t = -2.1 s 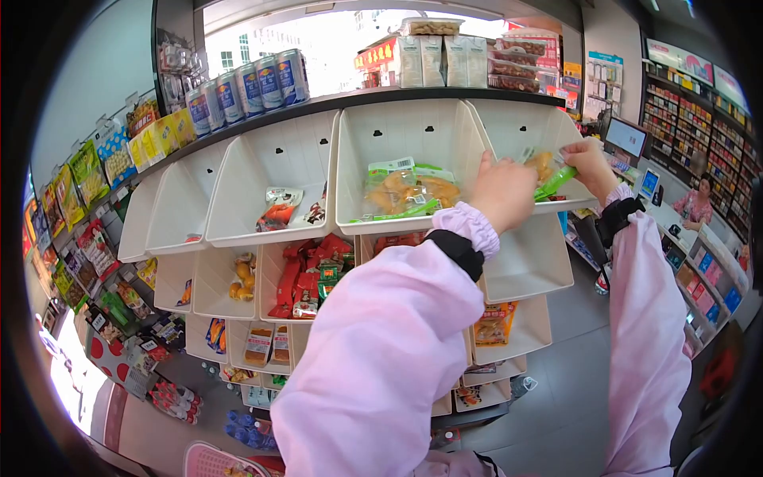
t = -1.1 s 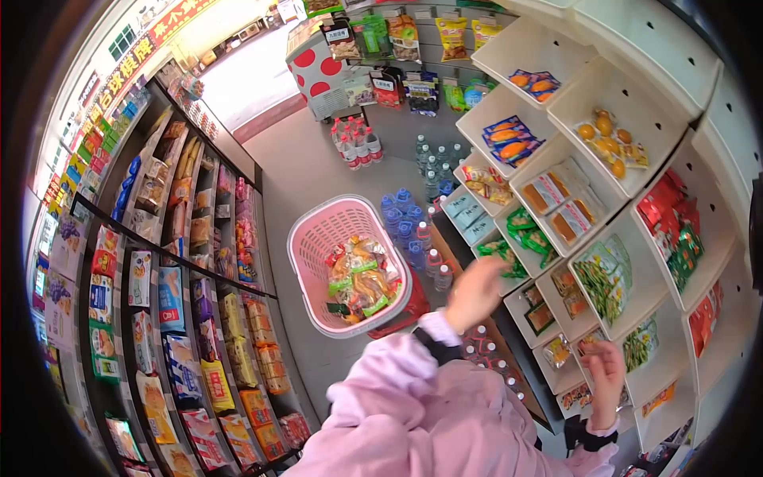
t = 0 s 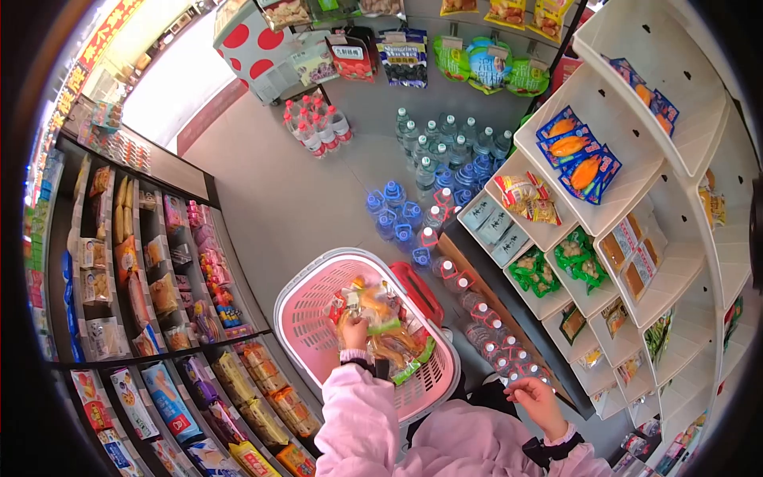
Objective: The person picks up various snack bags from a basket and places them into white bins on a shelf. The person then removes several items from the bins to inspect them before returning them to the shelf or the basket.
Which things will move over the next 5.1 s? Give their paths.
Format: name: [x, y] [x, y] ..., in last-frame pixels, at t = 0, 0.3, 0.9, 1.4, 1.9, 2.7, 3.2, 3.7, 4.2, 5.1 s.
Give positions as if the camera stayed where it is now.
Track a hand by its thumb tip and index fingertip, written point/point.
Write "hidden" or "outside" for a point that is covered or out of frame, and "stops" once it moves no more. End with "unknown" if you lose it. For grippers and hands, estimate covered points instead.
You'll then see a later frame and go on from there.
clear and green chicken snack pack: [374, 308] [390, 348] [684, 426] hidden hidden hidden hidden hidden hidden hidden
left hand: [367, 320]/[366, 321] [376, 373]/[372, 374] unknown
right hand: [518, 393]/[512, 387] [527, 410]/[521, 403] unknown

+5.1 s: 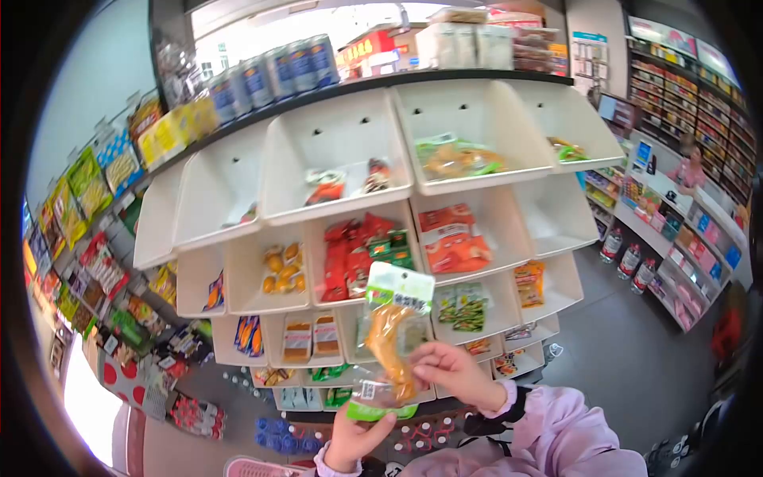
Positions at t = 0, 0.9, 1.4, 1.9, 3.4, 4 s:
clear and green chicken snack pack with white header: [391, 343] [490, 116] [489, 159] hidden hidden [455, 162]
clear and green chicken snack pack with white header: hidden hidden hidden hidden outside [287, 417]
left hand: [394, 420]/[386, 391] [519, 125]/[514, 115] [497, 143]/[478, 149] [469, 179]/[464, 170] outside [282, 441]/[279, 439]
right hand: [419, 370]/[410, 360] [533, 116]/[530, 95] [514, 150]/[509, 145] [501, 165]/[488, 149] [304, 466]/[304, 466] [318, 432]/[313, 428]

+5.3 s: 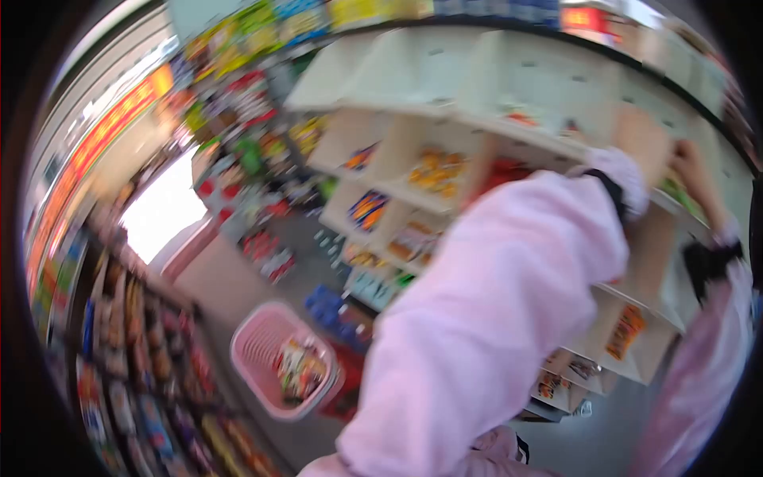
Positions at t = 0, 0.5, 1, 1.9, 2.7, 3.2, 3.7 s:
clear and green chicken snack pack with white header: [676, 188] hidden hidden hidden [659, 178] stops
white and red snack pouch: hidden hidden hidden [287, 368] [423, 288] [515, 322] [557, 353]
left hand: [627, 187]/[623, 182] [390, 285]/[392, 267] [280, 370]/[281, 369] [280, 374]/[283, 375] [392, 307]/[395, 307] [484, 339]/[487, 339] [529, 368]/[529, 369]
right hand: [671, 155]/[672, 147] [528, 260]/[523, 242] [337, 322]/[335, 317] [321, 328]/[318, 328] [424, 338]/[424, 318] [508, 374]/[507, 373] [550, 397]/[550, 397]

